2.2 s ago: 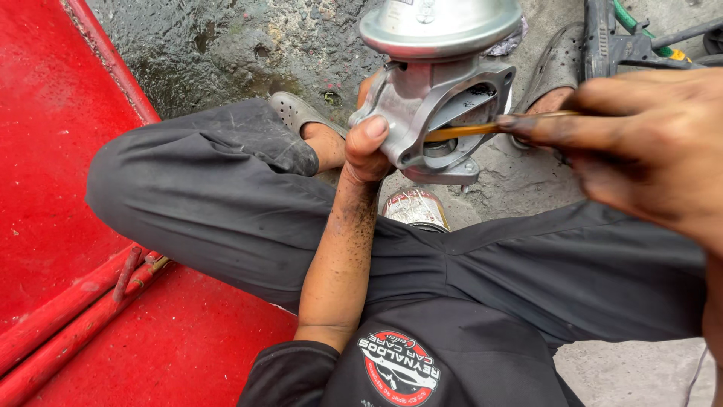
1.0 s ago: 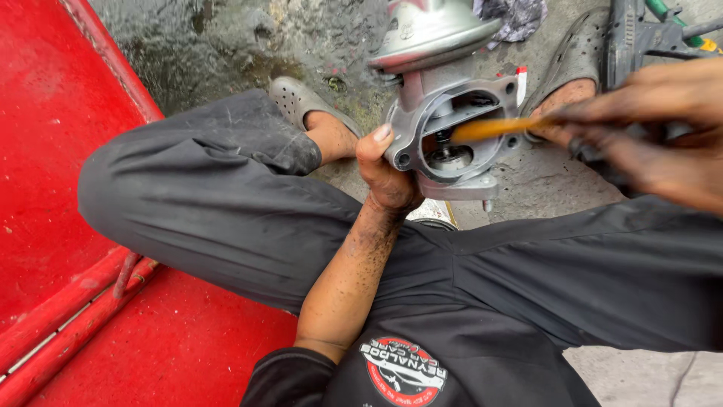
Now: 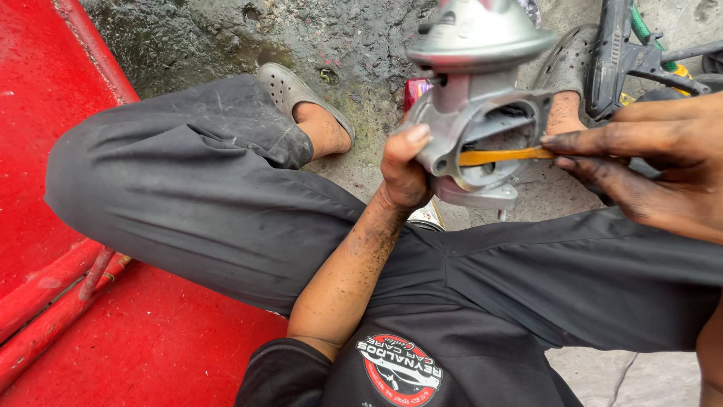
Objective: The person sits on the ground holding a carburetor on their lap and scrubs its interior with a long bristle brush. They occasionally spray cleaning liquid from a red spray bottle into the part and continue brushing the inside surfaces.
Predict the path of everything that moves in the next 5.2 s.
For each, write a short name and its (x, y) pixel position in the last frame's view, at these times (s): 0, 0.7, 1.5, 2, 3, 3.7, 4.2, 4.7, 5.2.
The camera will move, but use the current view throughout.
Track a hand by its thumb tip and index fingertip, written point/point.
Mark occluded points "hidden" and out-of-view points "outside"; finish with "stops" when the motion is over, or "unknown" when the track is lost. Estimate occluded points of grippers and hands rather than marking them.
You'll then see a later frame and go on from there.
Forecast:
silver metal carburetor: (477, 113) (469, 97) (468, 97) (459, 88) (460, 87) (473, 91) (458, 83) (442, 74) (462, 81)
long yellow-handled brush: (531, 153) (539, 145) (529, 145) (521, 136) (528, 136) (507, 136) (533, 139) (537, 121) (537, 126)
left hand: (417, 134)/(466, 94) (407, 122)/(460, 97) (400, 124)/(456, 93) (406, 114)/(459, 86) (392, 109)/(434, 98) (417, 120)/(458, 78) (392, 109)/(432, 91) (366, 96)/(419, 84) (385, 105)/(434, 83)
right hand: (595, 163)/(564, 141) (586, 155)/(562, 132) (615, 163)/(583, 138) (557, 146)/(547, 126) (565, 170)/(553, 142) (566, 169)/(551, 141) (560, 162)/(553, 139) (588, 157)/(584, 127) (595, 155)/(581, 142)

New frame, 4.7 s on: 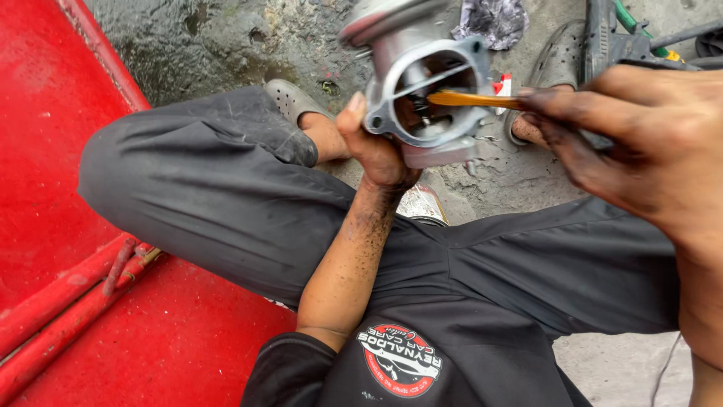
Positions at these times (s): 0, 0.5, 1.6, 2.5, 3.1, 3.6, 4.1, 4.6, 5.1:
silver metal carburetor: (424, 70) (443, 75) (447, 76) stops
left hand: (355, 96)/(403, 81) (374, 103)/(418, 80) (382, 88)/(431, 69) (385, 78)/(449, 66) (382, 79)/(430, 69) (382, 77)/(425, 69) (388, 78)/(432, 67) (395, 80)/(441, 72) (386, 79)/(432, 75)
right hand: (560, 131)/(551, 102) (568, 130)/(550, 116) (542, 114)/(539, 104) (561, 104)/(538, 90) (522, 124)/(545, 101) (554, 114)/(544, 100) (530, 119)/(539, 99) (538, 125)/(537, 105) (537, 121)/(540, 100)

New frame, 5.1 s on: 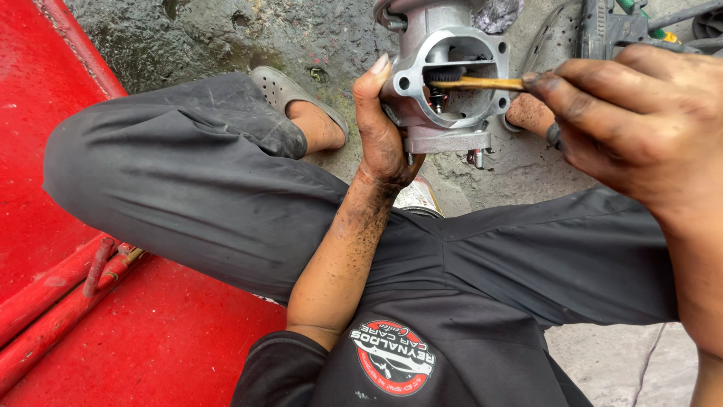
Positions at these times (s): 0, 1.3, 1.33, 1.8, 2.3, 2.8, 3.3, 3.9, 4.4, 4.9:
silver metal carburetor: (443, 62) (443, 65) (445, 65) (438, 67) (431, 64) (431, 66) (426, 68) (415, 66) (413, 47) (417, 46)
long yellow-handled brush: (503, 84) (509, 99) (517, 100) (496, 105) (475, 102) (493, 106) (486, 107) (494, 96) (519, 90) (525, 69)
left hand: (375, 64)/(424, 59) (380, 74)/(423, 62) (379, 76)/(421, 65) (380, 99)/(420, 70) (364, 98)/(405, 71) (376, 103)/(405, 54) (375, 108)/(403, 68) (362, 100)/(398, 47) (351, 88)/(397, 49) (354, 75)/(400, 46)
right hand: (535, 107)/(538, 86) (568, 118)/(557, 101) (572, 120)/(562, 100) (532, 132)/(521, 92) (507, 135)/(498, 89) (515, 129)/(511, 98) (508, 131)/(509, 101) (529, 126)/(534, 102) (579, 118)/(588, 102) (569, 80)/(565, 47)

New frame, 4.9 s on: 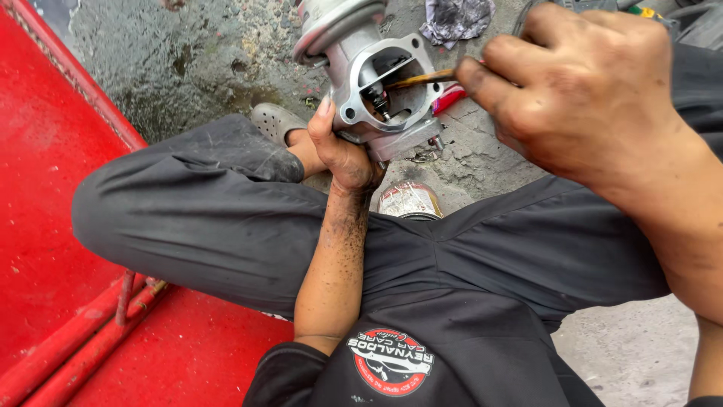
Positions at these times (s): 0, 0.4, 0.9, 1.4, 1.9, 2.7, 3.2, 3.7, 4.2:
silver metal carburetor: (375, 68) (374, 67) (370, 68) (374, 73) (369, 74) (378, 79) (374, 74) (376, 71) (387, 81)
long yellow-handled brush: (441, 76) (446, 71) (447, 68) (441, 90) (449, 76) (446, 76) (439, 76) (446, 71) (447, 73)
right hand: (481, 78)/(467, 51) (507, 91)/(490, 63) (504, 94)/(485, 51) (502, 115)/(495, 84) (488, 94)/(498, 72) (480, 97)/(485, 68) (478, 93)/(480, 68) (476, 96)/(487, 57) (472, 97)/(477, 61)

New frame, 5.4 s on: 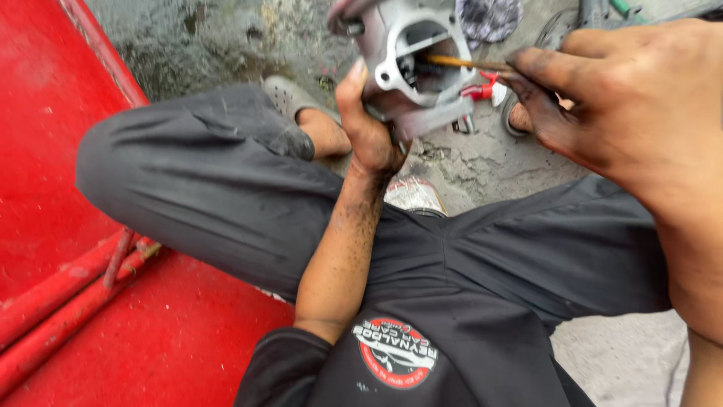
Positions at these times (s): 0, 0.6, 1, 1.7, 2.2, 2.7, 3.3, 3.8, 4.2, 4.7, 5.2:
silver metal carburetor: (409, 51) (412, 57) (415, 63) (424, 61) (424, 70) (426, 71) (426, 73) (424, 61) (425, 65) (425, 66) (412, 51)
long yellow-handled brush: (488, 66) (484, 61) (489, 64) (497, 70) (507, 72) (492, 73) (493, 69) (505, 72) (502, 70) (493, 78) (493, 37)
left hand: (357, 73)/(401, 51) (354, 72)/(399, 49) (352, 68)/(395, 52) (367, 76)/(413, 60) (366, 75)/(409, 61) (366, 76)/(416, 65) (365, 73)/(413, 59) (375, 69)/(415, 55) (372, 69)/(411, 64) (379, 84)/(414, 72) (361, 79)/(403, 44)
right hand: (532, 94)/(541, 59) (524, 96)/(535, 62) (521, 95)/(537, 62) (542, 91)/(539, 61) (541, 110)/(547, 70) (538, 116)/(543, 75) (515, 118)/(523, 72) (514, 110)/(533, 59) (523, 114)/(541, 73) (522, 101)/(520, 64) (492, 36)/(510, 56)

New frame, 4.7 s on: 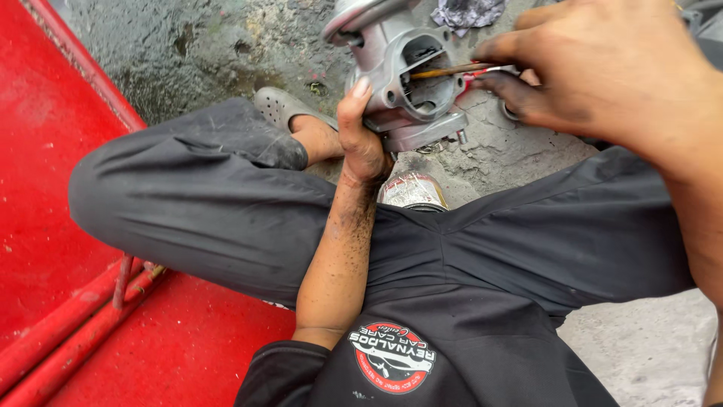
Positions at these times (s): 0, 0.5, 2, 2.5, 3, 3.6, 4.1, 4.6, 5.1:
silver metal carburetor: (403, 62) (386, 50) hidden hidden (379, 69) (349, 28) (376, 47) (354, 19) (403, 73)
long yellow-handled brush: (469, 68) (467, 25) hidden hidden (415, 41) (461, 49) (484, 99) (471, 16) (459, 102)
red spray bottle: (472, 79) (472, 79) (482, 148) (479, 158) (484, 172) (526, 100) (463, 108) (436, 91) (436, 91)
left hand: (359, 86)/(394, 69) (337, 84)/(377, 43) unknown
right hand: (502, 88)/(496, 50) (473, 22)/(495, 40) (426, 114)/(442, 108) (421, 127)/(437, 107) (423, 163)/(445, 149) (514, 54)/(537, 19) (443, 50)/(448, 69) outside (521, 115)/(518, 85)

